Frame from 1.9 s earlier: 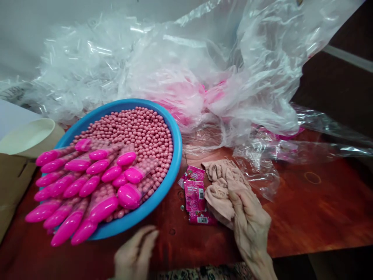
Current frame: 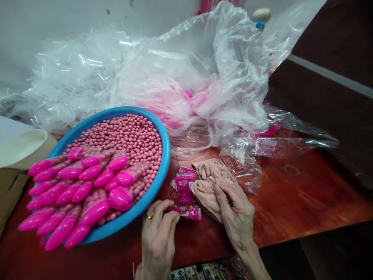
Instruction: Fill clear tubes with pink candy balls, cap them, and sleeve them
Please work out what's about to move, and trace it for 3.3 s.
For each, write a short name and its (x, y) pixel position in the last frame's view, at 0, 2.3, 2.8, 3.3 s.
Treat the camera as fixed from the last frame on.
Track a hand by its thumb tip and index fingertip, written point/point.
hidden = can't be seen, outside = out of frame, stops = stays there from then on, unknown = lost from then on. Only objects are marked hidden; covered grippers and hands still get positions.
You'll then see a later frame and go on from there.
candy tube with pink cap: (132, 174) (139, 162) (161, 189) (186, 220)
pink printed sleeve: (187, 212) (61, 265) (107, 227) (141, 219)
left hand: (172, 215)/(179, 216) (31, 260)/(36, 254) (95, 221)/(92, 219) (130, 205)/(128, 204)
right hand: (217, 190)/(213, 188) (137, 177)/(129, 164) unknown

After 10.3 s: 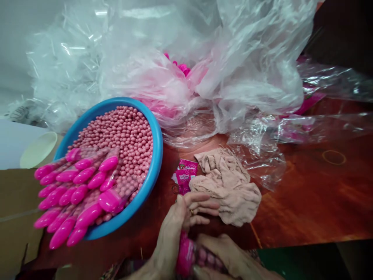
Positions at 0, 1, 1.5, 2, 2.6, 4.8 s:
candy tube with pink cap: (197, 257) (202, 213) (212, 215) (223, 210) (237, 204) (212, 206)
pink printed sleeve: (185, 250) (187, 190) (193, 198) (203, 193) (216, 187) (198, 189)
left hand: (179, 191)/(210, 201) (186, 203)/(195, 196) (184, 191)/(180, 197) (205, 197)/(210, 185) (211, 187)/(205, 183) (207, 202)/(216, 204)

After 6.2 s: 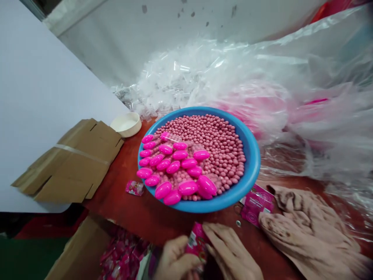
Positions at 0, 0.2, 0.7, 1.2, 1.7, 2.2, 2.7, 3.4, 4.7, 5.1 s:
beige cloth: (309, 232) (309, 232) (309, 224) (312, 232) (339, 238) stops
pink printed sleeve: (196, 241) (148, 209) (147, 204) stops
pink printed sleeve: (255, 208) (255, 208) (255, 208) (256, 202) (246, 198) (254, 209) (268, 208) (262, 211) (272, 224) (248, 225)
left hand: (194, 247)/(191, 252) (154, 215)/(149, 210) (165, 212)/(160, 208) (248, 211)/(250, 199) (252, 214)/(253, 205) (259, 212)/(262, 207) (261, 210)/(258, 215) (259, 220)/(256, 213) (281, 221)/(278, 216) (281, 232)/(270, 218)
right hand: (219, 249)/(205, 227) (269, 241)/(268, 214) (302, 236)/(292, 226) (334, 259)/(311, 238) (268, 206)/(267, 217) (266, 218)/(262, 224) (277, 219)/(264, 216) (277, 222)/(269, 228) (305, 255)/(291, 249) (287, 259)/(271, 232)

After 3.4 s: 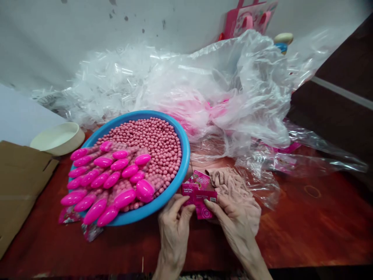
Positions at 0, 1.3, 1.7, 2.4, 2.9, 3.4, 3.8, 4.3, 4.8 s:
pink printed sleeve: (199, 194) (204, 203) (189, 211) (198, 226) (177, 217) (186, 215) (187, 216) (197, 231) (186, 225)
pink printed sleeve: (202, 208) (202, 208) (202, 208) (202, 208) (202, 208) (202, 208) (197, 193) (208, 209) (198, 191)
left hand: (194, 203)/(193, 198) (202, 200)/(204, 195) (202, 209)/(199, 199) (200, 215)/(197, 214) (174, 209)/(174, 206) (186, 204)/(187, 207) (188, 208)/(191, 214) (196, 225)/(201, 230) (185, 214)/(187, 216)
right hand: (204, 200)/(203, 207) (219, 219)/(211, 218) (211, 227)/(199, 211) (208, 220)/(208, 226) (215, 190)/(215, 179) (206, 189)/(202, 179) (203, 198)/(199, 188) (203, 188)/(204, 201) (212, 183)/(204, 179)

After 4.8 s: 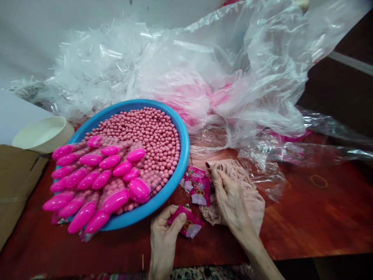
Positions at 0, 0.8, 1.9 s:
pink printed sleeve: (186, 222) (191, 220) (200, 232)
left hand: (185, 211)/(187, 213) (191, 211)/(184, 214) (196, 223)/(193, 221)
right hand: (214, 178)/(205, 173) (205, 217)/(201, 222) (218, 234)/(214, 234)

